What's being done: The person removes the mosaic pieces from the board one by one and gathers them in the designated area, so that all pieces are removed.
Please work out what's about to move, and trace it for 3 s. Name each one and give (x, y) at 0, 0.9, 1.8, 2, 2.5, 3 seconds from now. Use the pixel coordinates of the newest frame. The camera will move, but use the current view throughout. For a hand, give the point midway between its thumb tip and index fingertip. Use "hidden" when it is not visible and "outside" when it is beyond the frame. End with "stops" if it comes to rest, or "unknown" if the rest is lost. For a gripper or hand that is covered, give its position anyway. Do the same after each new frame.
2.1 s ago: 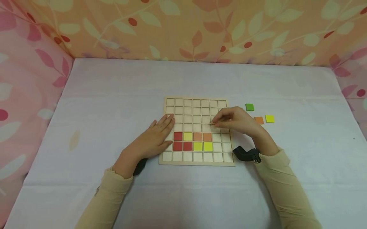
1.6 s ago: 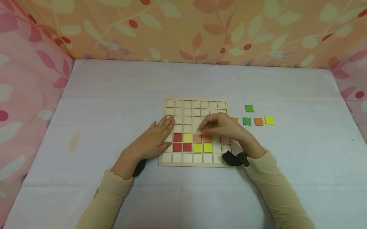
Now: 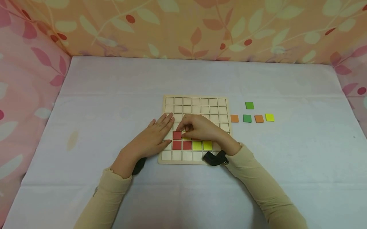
red square tile: (177, 135) (177, 135) (188, 128) (191, 129) (200, 133) (213, 137)
right hand: (178, 135) (178, 133) (189, 126) (192, 127) (202, 131) (215, 135)

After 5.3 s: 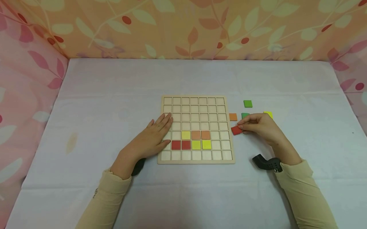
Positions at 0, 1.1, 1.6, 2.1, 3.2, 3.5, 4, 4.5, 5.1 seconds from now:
right hand: (239, 126) (239, 125) (239, 127) (240, 126) (220, 121) (213, 122) (201, 125) (191, 127) (187, 131)

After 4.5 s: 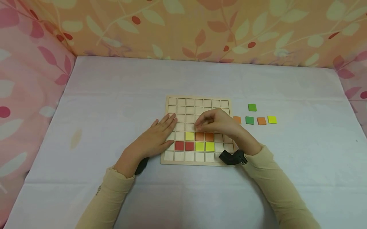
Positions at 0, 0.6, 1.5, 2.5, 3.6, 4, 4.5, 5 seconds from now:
pale yellow square tile: (190, 136) (190, 136) (191, 136) (193, 130) (198, 130) (204, 131) (213, 133) (219, 134)
right hand: (196, 129) (191, 132) (191, 136) (193, 129) (198, 128) (205, 129) (214, 131) (220, 133)

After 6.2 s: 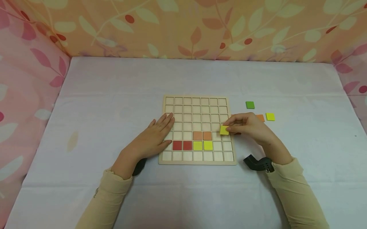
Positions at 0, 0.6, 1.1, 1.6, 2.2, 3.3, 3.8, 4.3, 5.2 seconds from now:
pale yellow square tile: (225, 130) (232, 127) (238, 128) (242, 128) (244, 128) (250, 130) stops
right hand: (226, 129) (233, 126) (240, 126) (243, 126) (245, 127) (251, 128) stops

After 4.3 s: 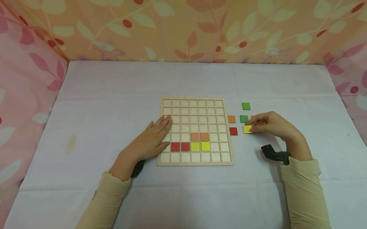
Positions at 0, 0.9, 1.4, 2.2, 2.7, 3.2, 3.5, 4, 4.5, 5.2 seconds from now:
right hand: (249, 128) (249, 128) (251, 128) (251, 125) (256, 119) (253, 116) (240, 119) (223, 124) (209, 130) (200, 132)

